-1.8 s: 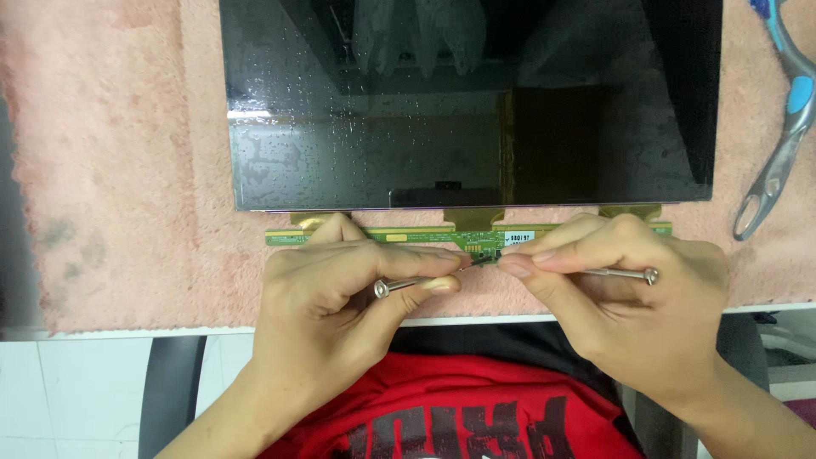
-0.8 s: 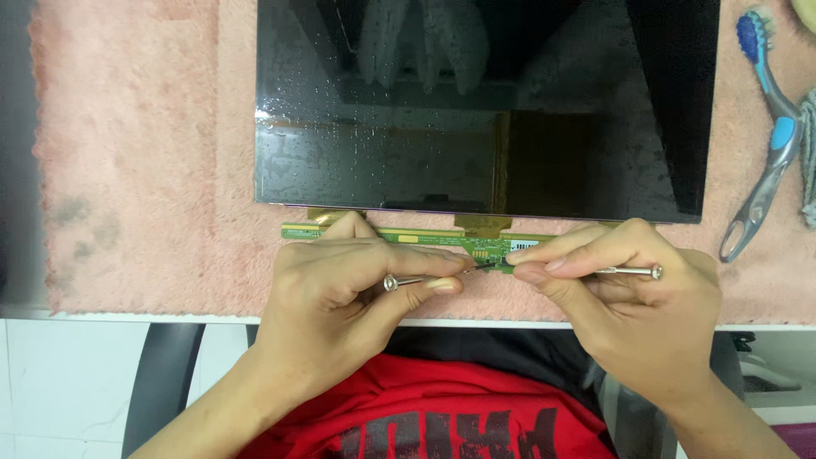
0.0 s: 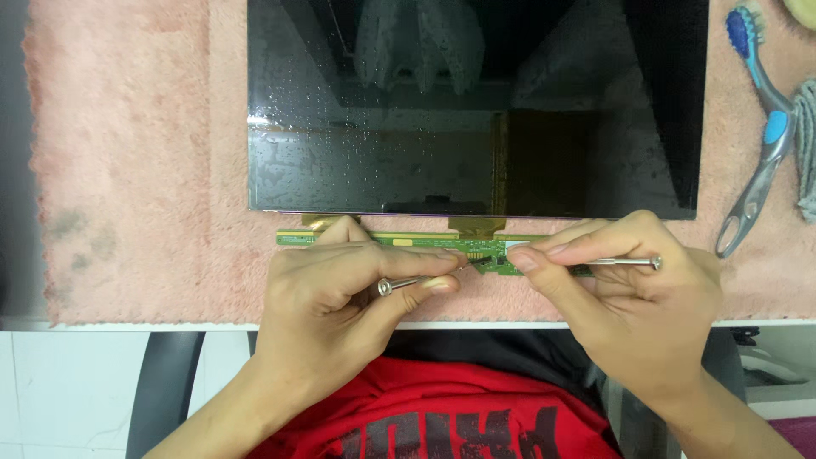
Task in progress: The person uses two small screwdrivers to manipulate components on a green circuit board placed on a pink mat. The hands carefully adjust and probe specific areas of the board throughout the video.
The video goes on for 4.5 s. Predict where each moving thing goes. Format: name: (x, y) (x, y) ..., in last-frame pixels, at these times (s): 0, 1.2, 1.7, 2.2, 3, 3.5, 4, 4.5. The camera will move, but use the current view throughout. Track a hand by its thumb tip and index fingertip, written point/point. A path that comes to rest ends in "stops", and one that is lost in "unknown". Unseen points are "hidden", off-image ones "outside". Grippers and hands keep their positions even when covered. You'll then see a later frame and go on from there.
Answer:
small silver precision screwdriver: (581, 263) (573, 266) (570, 268) (562, 268) (572, 266) (562, 269) (570, 264) (605, 258)
right hand: (517, 254)/(558, 256) (510, 266)/(533, 250) (506, 271)/(532, 257) (507, 267)/(529, 252) (512, 267)/(540, 253) (503, 266)/(529, 251) (512, 264)/(539, 248) (545, 260)/(569, 242)

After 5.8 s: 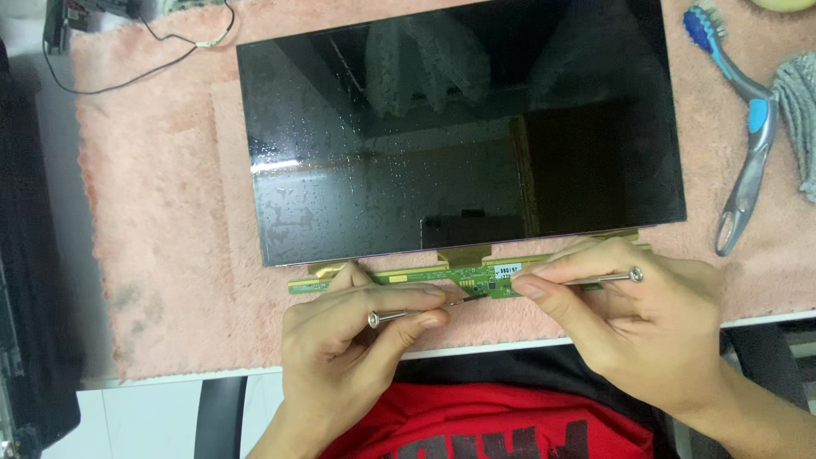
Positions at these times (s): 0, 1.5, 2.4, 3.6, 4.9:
left hand: (438, 315)/(438, 296) (443, 309)/(443, 290) (442, 311)/(442, 292) (442, 312)/(441, 296) (454, 319)/(455, 304)

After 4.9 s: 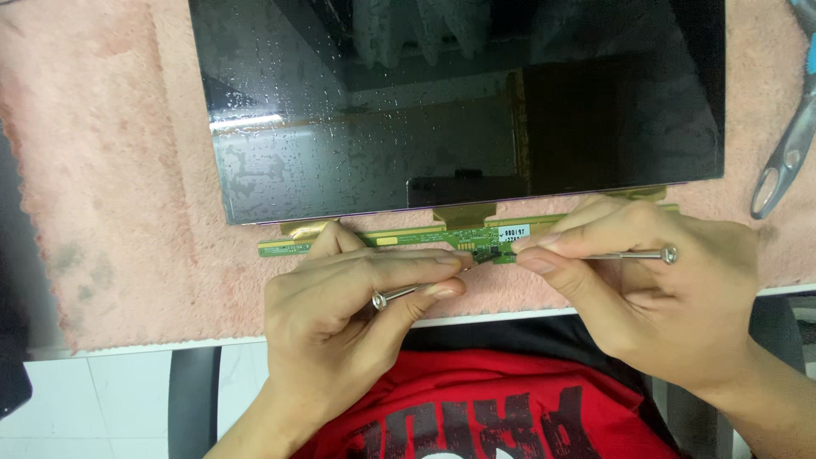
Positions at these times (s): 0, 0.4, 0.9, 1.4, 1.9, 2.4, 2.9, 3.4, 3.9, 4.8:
small silver precision screwdriver: (588, 255) (586, 247) (590, 248) (588, 249) (589, 243) stops
left hand: (451, 287)/(453, 269) (449, 280)/(451, 264) (446, 280)/(444, 260) (445, 280)/(445, 260) (445, 274)/(446, 254) stops
right hand: (518, 254)/(551, 245) (528, 247)/(543, 244) (534, 241)/(548, 248) (529, 250)/(549, 244) (524, 240)/(553, 227) (518, 240)/(550, 225) (521, 241)/(541, 224) (521, 243)/(537, 227) (524, 241)/(542, 233) (526, 237)/(546, 226)

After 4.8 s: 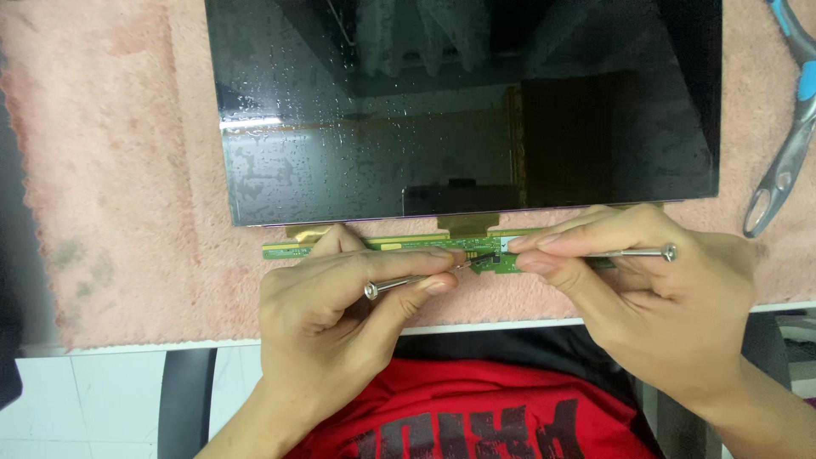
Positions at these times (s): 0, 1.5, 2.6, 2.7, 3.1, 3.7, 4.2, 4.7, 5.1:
small silver precision screwdriver: (427, 275) (418, 246) (487, 260) (373, 240) (189, 195) (157, 199) (464, 293) (497, 275) (500, 274)
small silver precision screwdriver: (588, 254) (767, 228) outside outside outside outside (805, 227) (666, 262) (661, 266)
left hand: (445, 280)/(448, 257) (436, 244)/(435, 243) (503, 260)/(498, 245) (385, 214)/(388, 216) (161, 167)/(177, 175) (131, 191)/(173, 185) (479, 308)/(479, 292) (499, 276)/(505, 268) (504, 277)/(494, 274)
right hand: (527, 247)/(547, 237) (711, 234)/(713, 210) outside outside outside outside (730, 237)/(781, 231) (606, 271)/(639, 258) (605, 266)/(632, 260)

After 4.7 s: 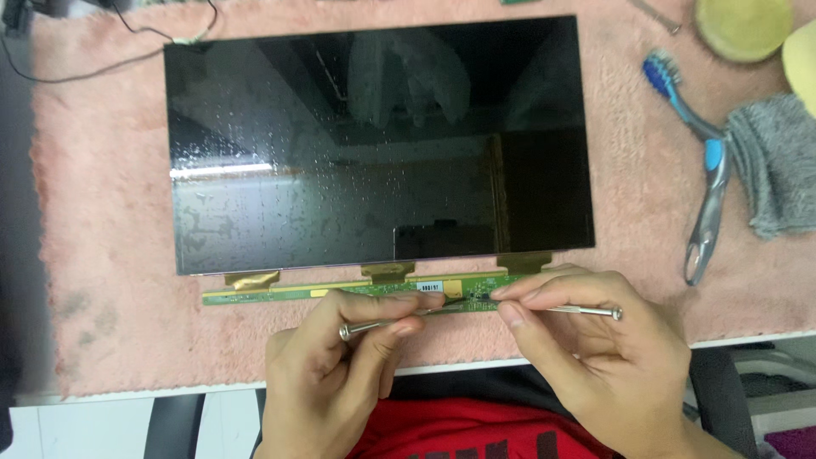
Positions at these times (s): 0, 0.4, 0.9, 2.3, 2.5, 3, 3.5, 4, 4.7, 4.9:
left hand: (405, 318)/(412, 311) (409, 319)/(401, 316) (416, 319)/(404, 317) (414, 334)/(392, 339) (413, 332)/(387, 338) (416, 326)/(395, 332) (411, 320)/(399, 326) (409, 315)/(396, 322) stops

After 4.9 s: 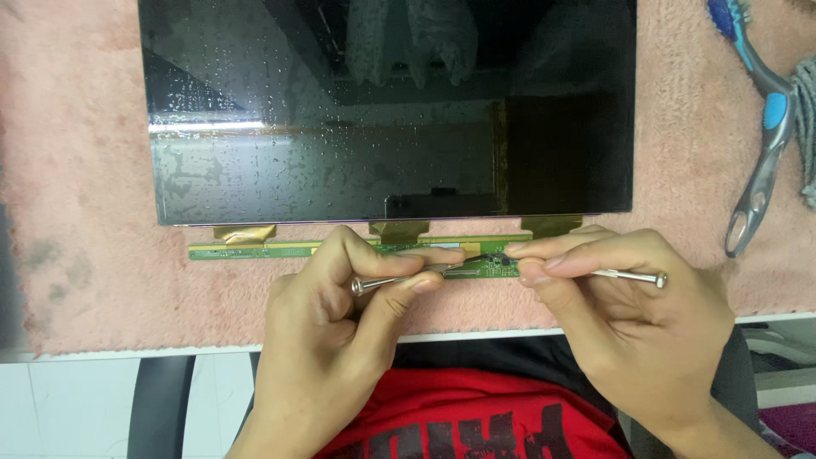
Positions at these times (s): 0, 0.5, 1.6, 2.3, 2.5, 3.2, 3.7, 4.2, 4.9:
small silver precision screwdriver: (585, 270) (579, 271) (578, 274) (579, 271) (578, 271) (579, 272) (584, 274) (579, 281) (546, 290)
left hand: (427, 278)/(411, 281) (428, 273)/(414, 278) (412, 268)/(392, 273) (419, 269)/(401, 274) (421, 274)/(401, 277) (427, 272)/(434, 262) (430, 273)/(438, 261) (432, 279)/(440, 256) (427, 274)/(435, 258)
right hand: (527, 268)/(553, 267) (522, 270)/(545, 267) (520, 269)/(541, 271) (524, 270)/(549, 270) (523, 269)/(548, 270) (521, 274)/(548, 273) (524, 279)/(553, 276) (523, 278)/(541, 287) (512, 272)/(512, 272)

